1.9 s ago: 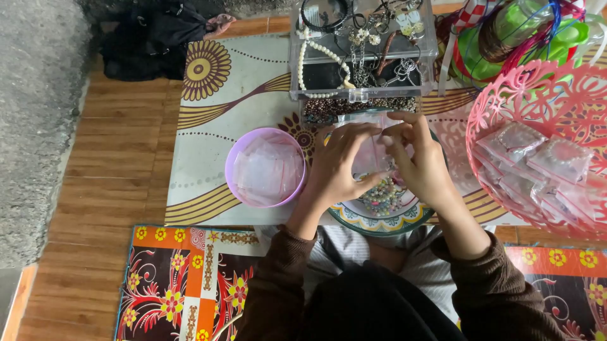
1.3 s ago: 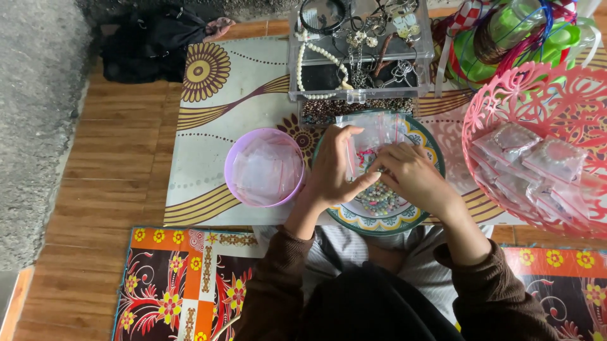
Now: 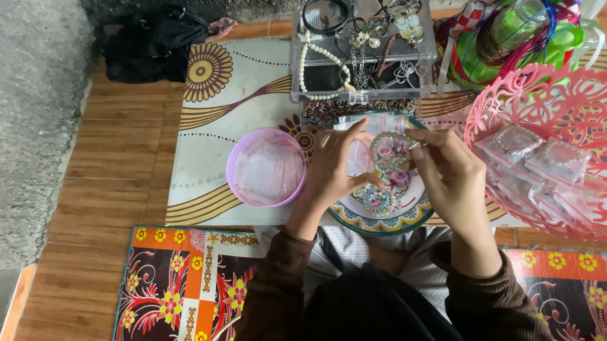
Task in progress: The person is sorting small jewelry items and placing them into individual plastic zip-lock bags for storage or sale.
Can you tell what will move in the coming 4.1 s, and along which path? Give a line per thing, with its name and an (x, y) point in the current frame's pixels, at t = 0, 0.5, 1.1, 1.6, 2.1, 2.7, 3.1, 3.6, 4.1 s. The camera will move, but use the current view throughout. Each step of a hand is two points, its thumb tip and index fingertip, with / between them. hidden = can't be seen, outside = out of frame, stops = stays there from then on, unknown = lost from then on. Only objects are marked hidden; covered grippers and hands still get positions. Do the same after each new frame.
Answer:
small clear zip-lock bag: (357, 156) (357, 156) (362, 158) (362, 157) (361, 159) (358, 160) (362, 160) (371, 160) (369, 155)
pale green bead bracelet: (390, 152) (382, 152) (379, 157) (374, 153) (367, 158) (359, 159) (361, 162) (371, 169) (366, 167)
left hand: (388, 189)/(365, 118) (388, 185)/(362, 117) (386, 174)/(377, 137) (387, 187)/(372, 128) (387, 187)/(375, 129) (368, 199)/(368, 126) (357, 189)/(369, 124) (376, 160)/(383, 152) (367, 158)/(370, 150)
right hand: (417, 150)/(411, 136) (401, 157)/(398, 142) (399, 157)/(393, 143) (394, 156)/(396, 145) (388, 155)/(379, 149) (387, 163)/(377, 145) (362, 174)/(361, 159) (380, 161)/(387, 149) (378, 156)/(384, 134)

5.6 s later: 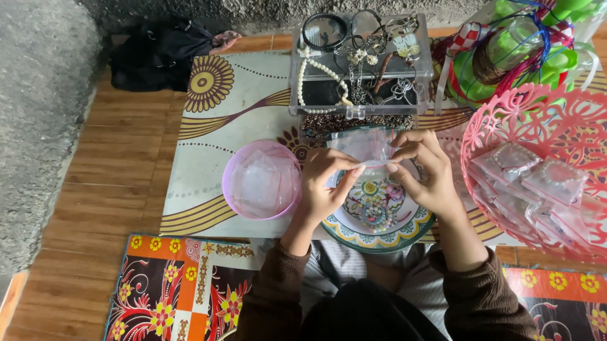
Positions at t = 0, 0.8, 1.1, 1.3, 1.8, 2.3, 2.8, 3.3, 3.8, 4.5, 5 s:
right hand: (387, 165)/(392, 162) (375, 168)/(379, 165) (375, 169)/(379, 165) (372, 172)/(376, 164) (372, 172)/(375, 165) (378, 166)/(381, 163) (378, 166)/(382, 163) (380, 164)/(382, 160) (379, 167)/(381, 162) stops

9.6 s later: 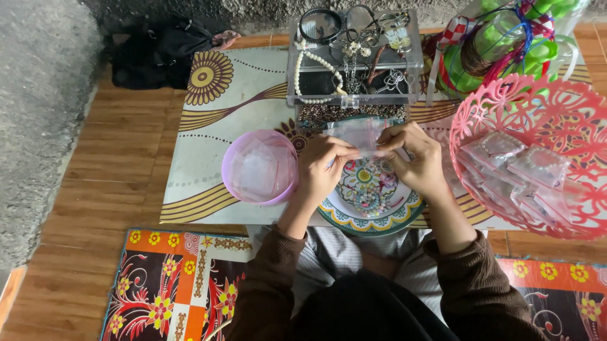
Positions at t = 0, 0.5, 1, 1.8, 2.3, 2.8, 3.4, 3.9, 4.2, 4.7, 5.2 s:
small clear zip-lock bag: (369, 154) (367, 152) (481, 180) (514, 159) stops
pale green bead bracelet: hidden hidden (480, 170) (511, 150) (514, 156) stops
small clear zip-lock bag: hidden hidden hidden hidden (375, 140) (370, 138) (368, 147) (358, 147) (349, 145) (343, 144) (356, 150)
multicolored pastel bead bracelet: (369, 200) (369, 200) (369, 200) (369, 200) (369, 200) (369, 200) (369, 200) (369, 200) (368, 198) (371, 170) (399, 146)
left hand: (356, 149)/(354, 155) (360, 156)/(365, 157) (484, 203)/(496, 205) (509, 180)/(544, 162) (393, 167)/(386, 155) (370, 152)/(365, 128) (381, 163)/(369, 122) (364, 153)/(363, 137) (367, 155)/(353, 122) (361, 152)/(343, 115) (376, 163)/(362, 123)
right hand: (376, 150)/(380, 150) (384, 160)/(388, 159) (516, 208)/(522, 208) (566, 193)/(560, 179) (406, 178)/(419, 155) (375, 137)/(390, 134) (374, 142)/(380, 143) (362, 188)/(372, 183) (361, 183)/(369, 180) (386, 151)/(389, 146) (429, 126)/(428, 120)

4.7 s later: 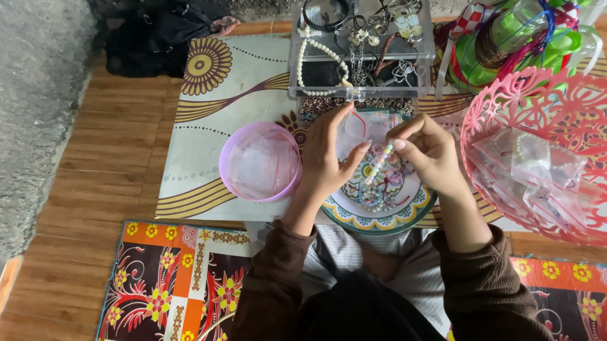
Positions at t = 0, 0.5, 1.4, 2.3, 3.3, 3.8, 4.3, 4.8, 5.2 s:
small clear zip-lock bag: (351, 135) (365, 143) (368, 145) (369, 143) (360, 143) (361, 145) (370, 139) (371, 136) (376, 135)
multicolored pastel bead bracelet: (379, 163) (411, 138) (386, 146) (367, 149) (359, 155) (361, 152) (370, 149) hidden hidden
left hand: (370, 144)/(351, 103) (385, 157)/(372, 112) (385, 160)/(376, 119) (385, 161)/(376, 120) (336, 143)/(358, 111) (356, 134)/(351, 132) (371, 143)/(364, 137) (368, 142)/(365, 139) (363, 137)/(363, 134)
right hand: (396, 143)/(399, 137) (445, 116)/(443, 108) (403, 137)/(403, 132) (404, 151)/(375, 139) (372, 163)/(375, 152) (369, 163)/(375, 152) (383, 140)/(386, 136) (378, 142)/(383, 137) (386, 134)/(392, 133)

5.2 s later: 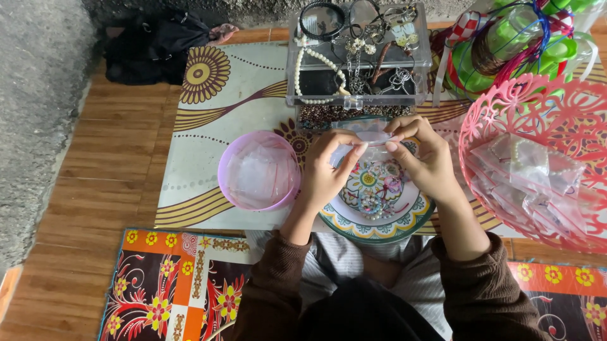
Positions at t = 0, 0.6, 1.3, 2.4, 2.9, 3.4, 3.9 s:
left hand: (362, 147)/(362, 144) (360, 147)/(359, 150) (371, 156)/(369, 151) (366, 153)/(364, 154) (369, 156)/(367, 153) (369, 154)/(364, 151) (364, 150)/(363, 147)
right hand: (385, 144)/(391, 142) (382, 145)/(388, 144) (378, 152)/(384, 148) (378, 159)/(382, 154) (376, 159)/(380, 151) (373, 158)/(380, 152) (382, 148)/(386, 145)

